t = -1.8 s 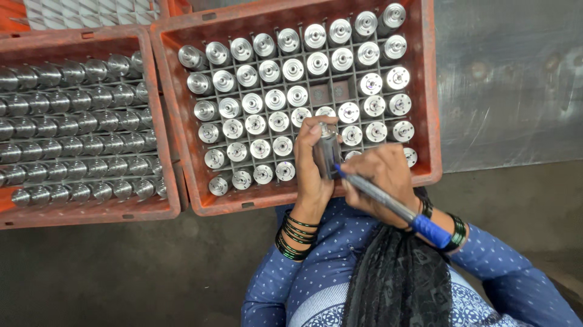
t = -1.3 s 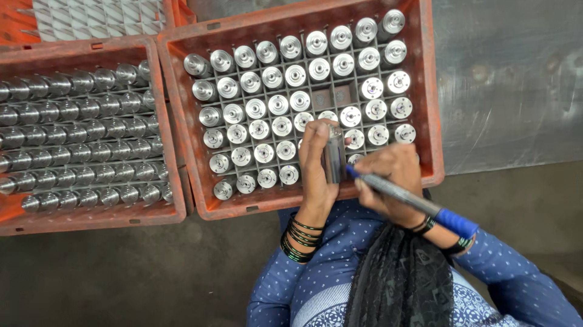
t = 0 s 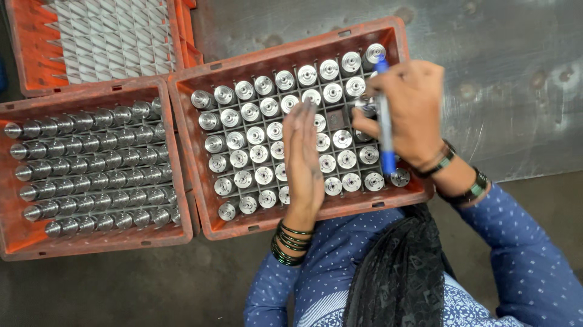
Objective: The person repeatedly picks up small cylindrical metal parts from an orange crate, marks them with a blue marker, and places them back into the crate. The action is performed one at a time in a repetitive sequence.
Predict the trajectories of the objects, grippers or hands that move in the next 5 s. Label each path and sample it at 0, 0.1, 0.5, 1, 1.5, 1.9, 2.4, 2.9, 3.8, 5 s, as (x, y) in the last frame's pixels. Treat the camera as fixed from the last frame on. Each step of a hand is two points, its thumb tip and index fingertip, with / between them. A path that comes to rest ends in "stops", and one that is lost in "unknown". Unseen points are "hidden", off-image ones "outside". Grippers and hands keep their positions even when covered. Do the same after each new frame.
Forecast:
blue marker: (385, 116) (406, 142) (403, 203) (392, 213) (397, 208) (409, 206) (392, 124) (402, 189) (408, 199) (397, 142)
cylindrical metal part: (364, 105) (353, 119) (334, 169) (334, 172) (331, 170) (333, 169) (350, 118) (346, 117) (337, 117) (337, 117)
cylindrical metal part: (384, 106) (384, 106) (384, 106) (384, 106) (384, 106) (384, 106) (379, 106) (345, 138) (338, 170) (366, 122)
left hand: (297, 125)/(302, 103) (298, 125)/(319, 107) (311, 143)/(332, 146) (323, 151)/(330, 148) (313, 144)/(328, 146) (324, 146)/(327, 141) (334, 131)/(354, 109) (319, 120)/(352, 113) (319, 146)/(338, 143) (359, 134)/(366, 113)
right hand: (354, 111)/(372, 91) (361, 130)/(392, 113) (361, 181)/(372, 163) (350, 191)/(353, 183) (350, 192)/(352, 182) (358, 193)/(354, 181) (374, 120)/(382, 101) (368, 187)/(386, 166) (358, 180)/(363, 172) (384, 142)/(387, 119)

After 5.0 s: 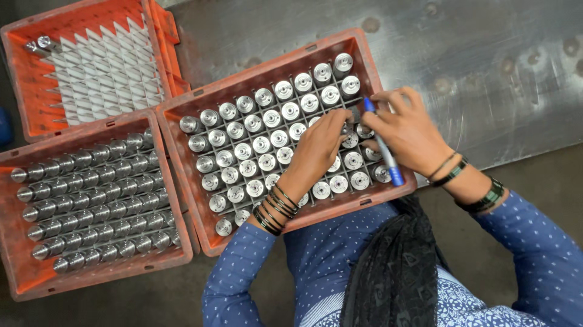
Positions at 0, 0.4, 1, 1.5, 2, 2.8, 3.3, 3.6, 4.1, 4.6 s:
blue marker: (383, 142) (390, 130) (397, 188) (386, 219) (394, 199) (427, 179) (429, 187) (431, 181) (391, 206) (385, 203)
cylindrical metal part: (347, 126) (338, 118) stops
cylindrical metal part: (365, 129) (369, 126) (322, 169) (323, 176) (322, 179) (367, 117) (358, 105) stops
cylindrical metal part: (349, 139) (349, 139) (349, 139) (349, 139) (349, 139) (348, 135) (347, 132) (295, 146) (316, 177) (318, 177)
left hand: (346, 139)/(349, 118) (332, 112)/(321, 94) (313, 149)/(316, 141) (313, 153)/(318, 151) (300, 156)/(319, 157) (359, 121)/(371, 101) (340, 142)/(360, 125) (286, 148)/(270, 120) (306, 162)/(308, 156) (299, 155)/(313, 151)
right hand: (370, 144)/(369, 121) (366, 139)/(376, 116) (355, 177)/(357, 160) (344, 200)/(344, 192) (348, 184)/(350, 177) (379, 175)/(385, 163) (385, 174)/(394, 162) (386, 169)/(393, 156) (347, 192)/(348, 183) (341, 186)/(344, 178)

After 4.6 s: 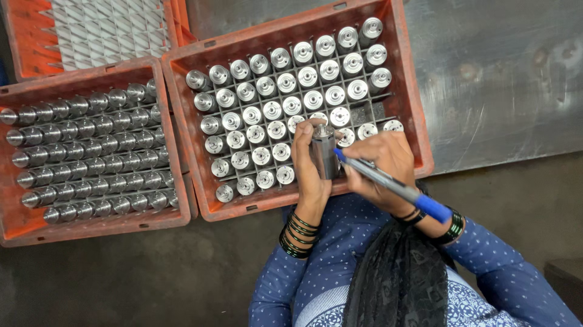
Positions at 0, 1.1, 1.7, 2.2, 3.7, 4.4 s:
blue marker: (393, 185) (459, 155) (403, 129) (451, 127) (397, 183) (399, 187)
cylindrical metal part: (325, 153) (392, 103) (384, 109) (386, 102) stops
cylindrical metal part: (340, 116) hidden (338, 115) (326, 134) (331, 149) (332, 151)
left hand: (308, 128)/(322, 125) (390, 116)/(399, 88) (343, 124)/(339, 96) (305, 120)/(321, 116) (327, 128)/(325, 122) (313, 125)/(323, 125)
right hand: (348, 164)/(353, 155) (413, 137)/(424, 127) (382, 134)/(387, 112) (416, 116)/(438, 82) (353, 158)/(358, 153) (353, 163)/(360, 157)

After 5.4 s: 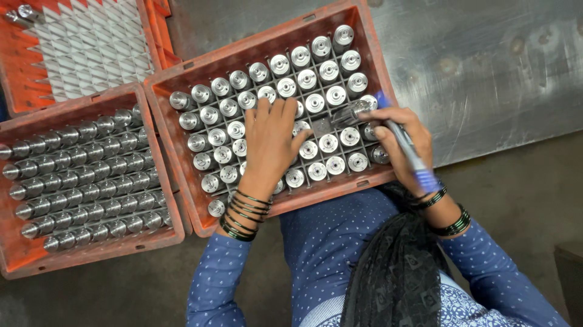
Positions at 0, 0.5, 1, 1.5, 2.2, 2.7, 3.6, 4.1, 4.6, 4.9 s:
blue marker: (405, 144) (369, 123) (415, 170) (385, 199) (381, 191) (436, 140) (441, 141) (379, 193) (372, 191) (376, 180)
cylindrical metal part: (302, 129) (299, 123) (312, 163) (311, 163) (309, 161) (327, 129) (325, 123) stops
cylindrical metal part: (281, 135) (281, 135) (281, 135) (281, 135) (281, 135) (281, 135) (246, 150) (310, 161) stops
left hand: (309, 132)/(294, 107) (307, 124)/(295, 108) (290, 139)/(313, 136) (295, 141)/(312, 134) (282, 134)/(307, 133) (334, 134)/(330, 110) (230, 145)/(235, 125) (297, 141)/(305, 137) (288, 136)/(305, 135) (286, 138)/(304, 138)
right hand: (377, 131)/(382, 118) (349, 131)/(357, 113) (367, 160)/(368, 143) (341, 180)/(343, 172) (338, 176)/(341, 168) (389, 133)/(396, 120) (394, 136)/(400, 124) (337, 174)/(337, 166) (334, 175)/(333, 169) (335, 169)/(336, 161)

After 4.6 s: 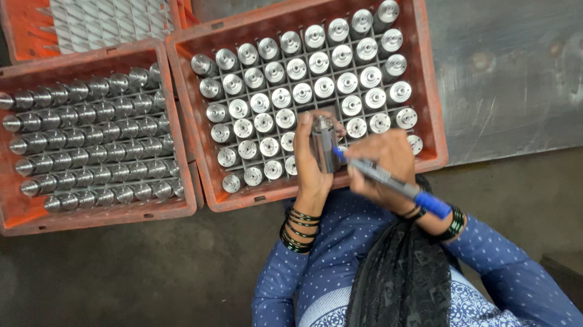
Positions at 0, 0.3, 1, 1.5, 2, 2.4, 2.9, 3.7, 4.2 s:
blue marker: (391, 182) (398, 170) (435, 151) (418, 180) (391, 193) (396, 196) (402, 189) (394, 193) (391, 169)
cylindrical metal part: (325, 144) (328, 146) (325, 132) (332, 141) (331, 139) (334, 139) (333, 139) (334, 138) (338, 139)
left hand: (307, 116)/(325, 117) (305, 118)/(323, 120) (301, 107)/(320, 102) (311, 122)/(322, 115) (311, 122)/(316, 114) (315, 122)/(320, 113) (314, 122)/(320, 114) (316, 121)/(320, 113) (322, 117)/(329, 108)
right hand: (352, 162)/(353, 155) (354, 155)/(358, 146) (389, 139)/(397, 127) (371, 165)/(378, 157) (355, 173)/(358, 164) (359, 171)/(361, 165) (361, 169)/(367, 161) (360, 172)/(361, 164) (353, 165)/(373, 145)

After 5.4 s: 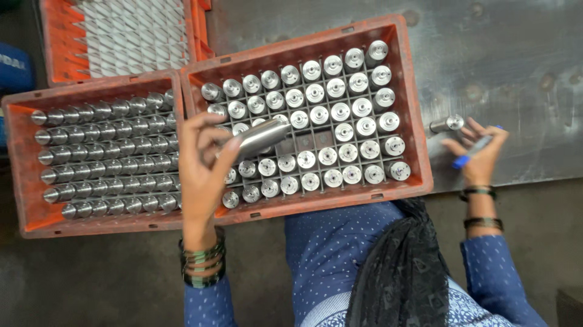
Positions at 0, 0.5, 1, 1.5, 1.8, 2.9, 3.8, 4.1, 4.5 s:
blue marker: (476, 148) (478, 182) (383, 203) (388, 198) (388, 200) (421, 164) (326, 230) (329, 225) (329, 225)
cylindrical metal part: (259, 138) (319, 159) (323, 164) (323, 161) (320, 160) (327, 133) stops
cylindrical metal part: (265, 144) (265, 144) (265, 144) (265, 144) (265, 144) (256, 132) (293, 171) (291, 174) (288, 173)
left hand: (247, 145)/(225, 119) (294, 138)/(313, 134) (310, 142)/(316, 139) (301, 137)/(317, 135) (306, 132)/(314, 133) (251, 157)/(224, 123) (277, 148)/(286, 149) (274, 145)/(290, 148) (270, 146)/(283, 147)
right hand: (440, 130)/(485, 119) (418, 161)/(424, 157) (340, 177)/(341, 168) (343, 179)/(345, 170) (347, 182)/(351, 171) (377, 148)/(386, 136) (294, 200)/(297, 194) stops

